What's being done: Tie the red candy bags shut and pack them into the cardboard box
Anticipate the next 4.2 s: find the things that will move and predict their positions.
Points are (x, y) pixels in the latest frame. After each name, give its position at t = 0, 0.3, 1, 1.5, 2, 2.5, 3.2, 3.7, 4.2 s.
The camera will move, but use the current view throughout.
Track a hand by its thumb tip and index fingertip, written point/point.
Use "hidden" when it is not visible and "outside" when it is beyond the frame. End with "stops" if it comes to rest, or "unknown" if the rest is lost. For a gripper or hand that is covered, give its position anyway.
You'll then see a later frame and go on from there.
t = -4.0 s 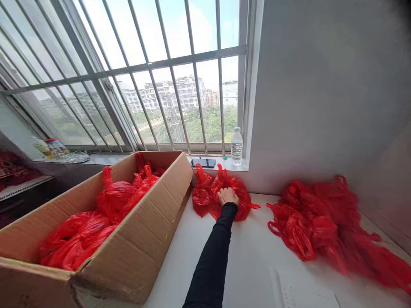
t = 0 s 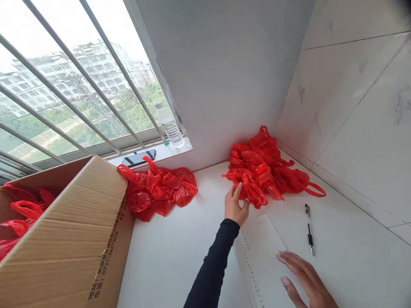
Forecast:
red plastic bag with candy: (247, 184) (247, 184) (249, 242) outside outside outside outside outside outside
left hand: (246, 201)/(241, 185) (232, 249)/(235, 238) (243, 287)/(231, 260) outside outside outside outside outside outside

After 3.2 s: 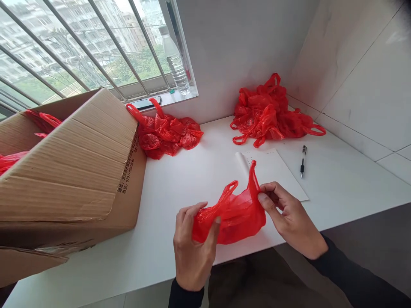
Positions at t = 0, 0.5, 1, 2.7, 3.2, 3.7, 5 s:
red plastic bag with candy: (232, 217) (229, 204) (218, 218) (207, 210) (205, 215) (205, 219) (215, 217)
left hand: (213, 218)/(201, 204) (187, 207)/(182, 200) (198, 220)/(187, 211) (197, 208)/(177, 198) (189, 212)/(153, 203) (193, 214)/(154, 210) (198, 220)/(176, 207)
right hand: (261, 194)/(258, 195) (288, 191)/(298, 178) (246, 216)/(248, 228) (242, 204)/(238, 207) (235, 209)/(229, 210) unknown

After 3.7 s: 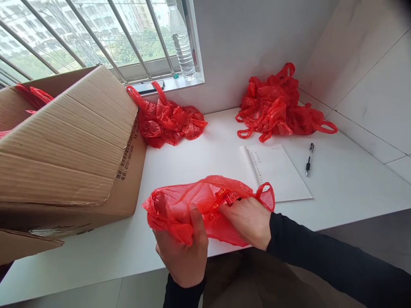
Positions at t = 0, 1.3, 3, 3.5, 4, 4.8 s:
red plastic bag with candy: (207, 210) (217, 209) (209, 212) (215, 212) (219, 210) (218, 210)
left hand: (195, 204)/(154, 198) (199, 210)/(177, 196) (206, 215)/(181, 206) (204, 217)/(180, 213) (208, 216)/(190, 210) (209, 211)/(190, 207)

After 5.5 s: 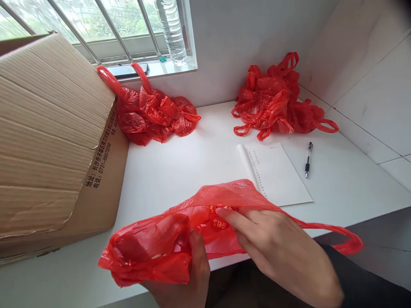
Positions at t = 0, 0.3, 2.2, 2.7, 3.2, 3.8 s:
red plastic bag with candy: (204, 227) (215, 225) hidden (228, 190) (225, 199) (228, 185)
left hand: (196, 229)/(149, 226) (197, 222)/(137, 228) unknown
right hand: (244, 228)/(221, 213) (299, 223)/(289, 193) unknown

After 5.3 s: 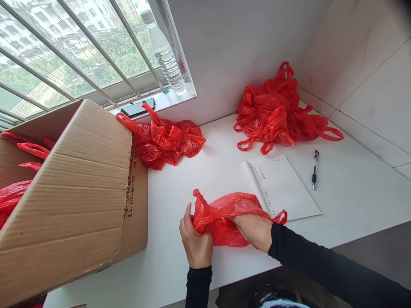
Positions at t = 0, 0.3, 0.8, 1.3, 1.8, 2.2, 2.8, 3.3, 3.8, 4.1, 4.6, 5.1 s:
red plastic bag with candy: (226, 219) (225, 218) (228, 219) (231, 223) (239, 225) (240, 229) (235, 228) (233, 228) (232, 231) (232, 227) (239, 220) (233, 217)
left hand: (205, 222)/(190, 203) (198, 220)/(191, 204) (199, 224)/(193, 207) (202, 226)/(191, 208) (207, 223)/(198, 207) (210, 222)/(204, 216) (198, 222)/(191, 225) (191, 225)/(184, 223) (186, 231)/(177, 232) (192, 231)/(180, 249) (203, 226)/(194, 233) (213, 218)/(203, 211)
right hand: (237, 224)/(227, 228) (237, 222)/(231, 229) (244, 225)/(241, 237) (259, 224)/(240, 210) (275, 214)/(271, 215) (277, 211)/(271, 210) (278, 209)/(272, 210) (277, 206)/(269, 210) (284, 204)/(273, 208) (283, 204)/(275, 207) (303, 214)/(294, 193) (270, 230)/(249, 223)

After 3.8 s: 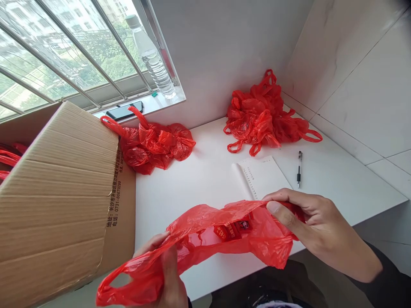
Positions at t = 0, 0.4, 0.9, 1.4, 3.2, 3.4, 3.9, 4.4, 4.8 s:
red plastic bag with candy: (218, 234) (218, 231) (226, 223) (223, 220) (224, 222) (227, 226) (232, 224) (230, 222) (234, 221)
left hand: (171, 239)/(162, 240) (178, 238)/(166, 257) (189, 232)/(182, 239) (202, 223)/(192, 216) (196, 222)/(198, 221) (198, 223)/(197, 216) (206, 218)/(196, 205) (202, 221)/(196, 208) (207, 221)/(203, 211)
right hand: (267, 205)/(258, 209) (266, 205)/(260, 208) (284, 213)/(276, 193) (259, 231)/(239, 226) (251, 228)/(232, 216) (254, 231)/(232, 222) (245, 221)/(243, 223) (248, 223)/(236, 220) (252, 219)/(243, 219)

